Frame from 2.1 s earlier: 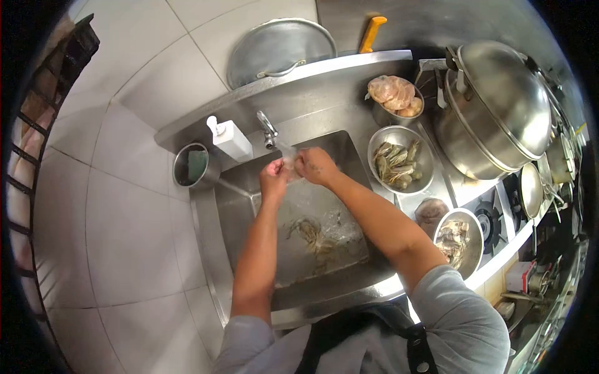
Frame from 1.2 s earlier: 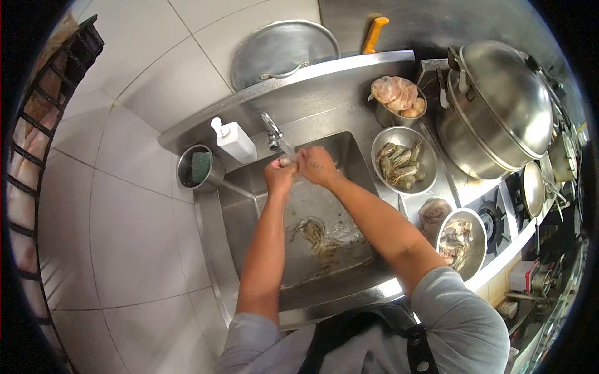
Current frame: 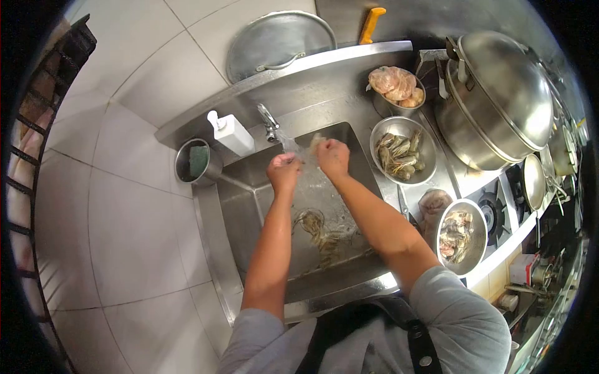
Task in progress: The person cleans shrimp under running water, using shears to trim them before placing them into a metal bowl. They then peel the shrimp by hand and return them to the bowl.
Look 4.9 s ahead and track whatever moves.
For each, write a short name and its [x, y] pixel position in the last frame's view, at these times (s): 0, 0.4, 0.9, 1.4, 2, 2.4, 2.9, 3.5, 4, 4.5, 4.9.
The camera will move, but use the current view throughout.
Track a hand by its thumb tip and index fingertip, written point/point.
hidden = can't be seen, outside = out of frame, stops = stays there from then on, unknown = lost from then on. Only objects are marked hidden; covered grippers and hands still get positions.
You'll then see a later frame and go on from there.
black-handled kitchen shears: [406, 211] [406, 211] [406, 211] [406, 211] [406, 211] [406, 211] [406, 211] [430, 227] [410, 257] [371, 229] [364, 236]
raw shrimp: [290, 160] [295, 163] [309, 180] [397, 230] [478, 263] hidden hidden hidden hidden hidden hidden
raw shrimp: hidden hidden hidden hidden hidden hidden [343, 140] [303, 172] [305, 169] [308, 190] [301, 196]
left hand: [298, 158]/[292, 154] [304, 165]/[291, 153] [319, 178]/[311, 174] [400, 209]/[395, 206] [418, 161]/[417, 156] [410, 167]/[408, 155] [337, 141]/[335, 136] [303, 161]/[305, 162] [312, 168]/[308, 164] [318, 191]/[313, 183] [309, 196]/[303, 190]
right hand: [324, 140]/[324, 145] [342, 191]/[348, 196] [356, 220]/[361, 218] [407, 235]/[409, 223] [480, 268]/[484, 259] [444, 287]/[447, 275] [408, 269]/[411, 257] [405, 238]/[415, 229] [376, 253]/[374, 260] [351, 220]/[349, 240] [340, 230]/[347, 245]

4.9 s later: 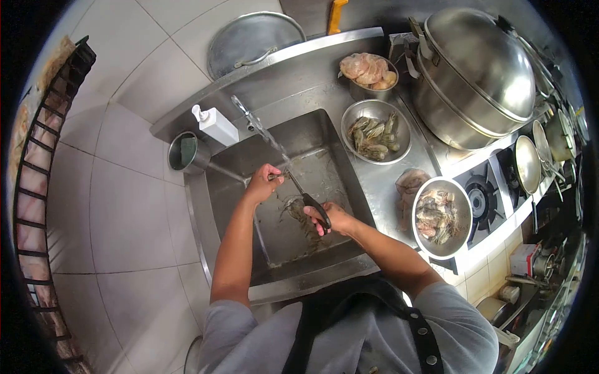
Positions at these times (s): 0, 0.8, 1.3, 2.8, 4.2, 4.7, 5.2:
black-handled kitchen shears: [307, 198] [324, 198] [325, 195] [323, 195] [380, 191] [339, 158] [339, 158]
raw shrimp: [275, 177] [279, 172] [295, 171] [289, 168] [273, 139] [267, 139] [261, 143]
left hand: [283, 177]/[277, 172] [285, 172]/[282, 164] [297, 174]/[292, 170] [292, 168]/[288, 165] [278, 134]/[275, 136] [272, 131]/[273, 138] [264, 135]/[267, 142]
right hand: [305, 205]/[315, 220] [324, 199]/[324, 221] [319, 197]/[313, 220] [308, 197]/[311, 217] [378, 212]/[386, 216] [274, 138]/[276, 134] [267, 141]/[272, 141]

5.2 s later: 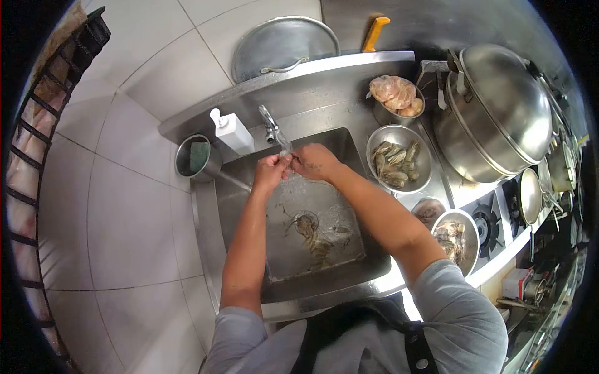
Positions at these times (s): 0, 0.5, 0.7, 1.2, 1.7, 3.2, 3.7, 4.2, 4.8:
raw shrimp: [286, 161] [285, 154] [283, 151] [283, 147] [288, 152] [296, 156] [287, 163] [348, 195] [460, 275]
left hand: [290, 152]/[292, 160] [287, 150]/[288, 155] [290, 147]/[288, 148] [293, 146]/[291, 145] [293, 153]/[294, 147] [296, 156]/[299, 150] [281, 158]/[286, 155] [346, 188]/[343, 188] [438, 231]/[432, 228]
right hand: [294, 160]/[298, 160] [292, 150]/[298, 153] [292, 144]/[297, 145] [292, 143]/[297, 143] [297, 146]/[301, 152] [321, 185]/[326, 190] [358, 248]/[362, 249] [378, 264]/[380, 262] [394, 276]/[394, 274]

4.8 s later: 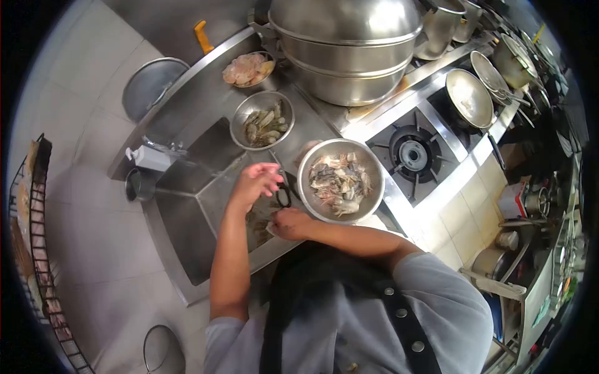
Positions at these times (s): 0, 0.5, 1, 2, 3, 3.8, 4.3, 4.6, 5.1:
black-handled kitchen shears: [284, 182] [284, 182] [284, 182] [277, 193] [264, 208] [269, 209] [266, 209] [263, 209] [259, 211]
raw shrimp: hidden hidden hidden [252, 127] [202, 166] [201, 167] [203, 167] [204, 167] [191, 158]
left hand: [274, 168]/[277, 167] [198, 172]/[200, 170] [248, 123]/[248, 124] [248, 119]/[245, 122] [193, 159]/[199, 158] [194, 156]/[199, 157] [195, 159]/[203, 157] [199, 162]/[201, 160] [190, 156]/[188, 152]
right hand: [273, 225]/[279, 224] [260, 221]/[257, 216] [285, 206]/[289, 196] [277, 214]/[287, 211] [268, 226]/[275, 220] [269, 224]/[278, 218] [267, 225]/[274, 218] [265, 225]/[272, 219] [262, 225]/[270, 218]

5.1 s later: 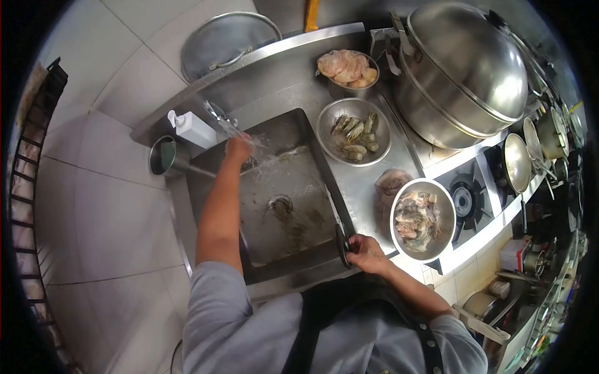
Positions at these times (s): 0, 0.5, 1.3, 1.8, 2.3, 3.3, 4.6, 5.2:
black-handled kitchen shears: [340, 233] [321, 226] [321, 235] [317, 242] [311, 243] [309, 229] [331, 221] [364, 190]
raw shrimp: [249, 143] [260, 165] [279, 215] [274, 201] [268, 195] [286, 206] [259, 198] [243, 139]
left hand: [249, 141]/[246, 135] [264, 165]/[259, 155] [281, 220]/[280, 211] [277, 203]/[266, 198] [272, 196]/[263, 196] [287, 206]/[279, 206] [263, 191]/[261, 189] [253, 138]/[249, 137]
right hand: [347, 252]/[351, 244] [329, 233]/[327, 250] [325, 251]/[336, 259] [337, 243]/[322, 271] [327, 249]/[319, 269] [321, 243]/[321, 257] [326, 228]/[327, 239] [330, 221]/[340, 201]

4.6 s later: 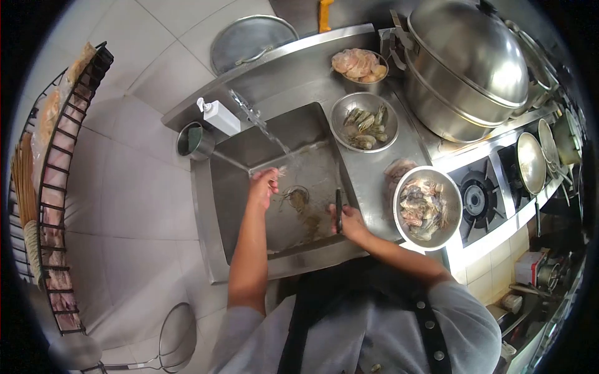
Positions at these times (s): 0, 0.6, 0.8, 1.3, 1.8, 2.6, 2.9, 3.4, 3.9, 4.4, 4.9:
black-handled kitchen shears: [339, 204] [373, 178] [373, 178] [373, 178] [373, 178] hidden hidden hidden hidden hidden hidden
raw shrimp: [272, 175] [263, 125] [266, 131] [261, 132] [262, 136] [256, 122] [261, 127] [262, 129] [261, 126] stops
left hand: [276, 168]/[275, 168] [271, 124]/[268, 124] [270, 131]/[268, 131] [260, 125]/[263, 128] [263, 131]/[266, 131] [263, 124]/[262, 128] [266, 128]/[266, 130] [264, 131]/[268, 130] [269, 126]/[265, 126] [267, 131]/[268, 129] [272, 125]/[268, 125]
right hand: [331, 205]/[332, 218] [334, 198]/[345, 179] [284, 146]/[285, 135] [261, 128]/[265, 130] [267, 129]/[271, 132] [260, 118]/[266, 120] [264, 125]/[270, 128] [265, 124]/[272, 129] [266, 124]/[274, 126] stops

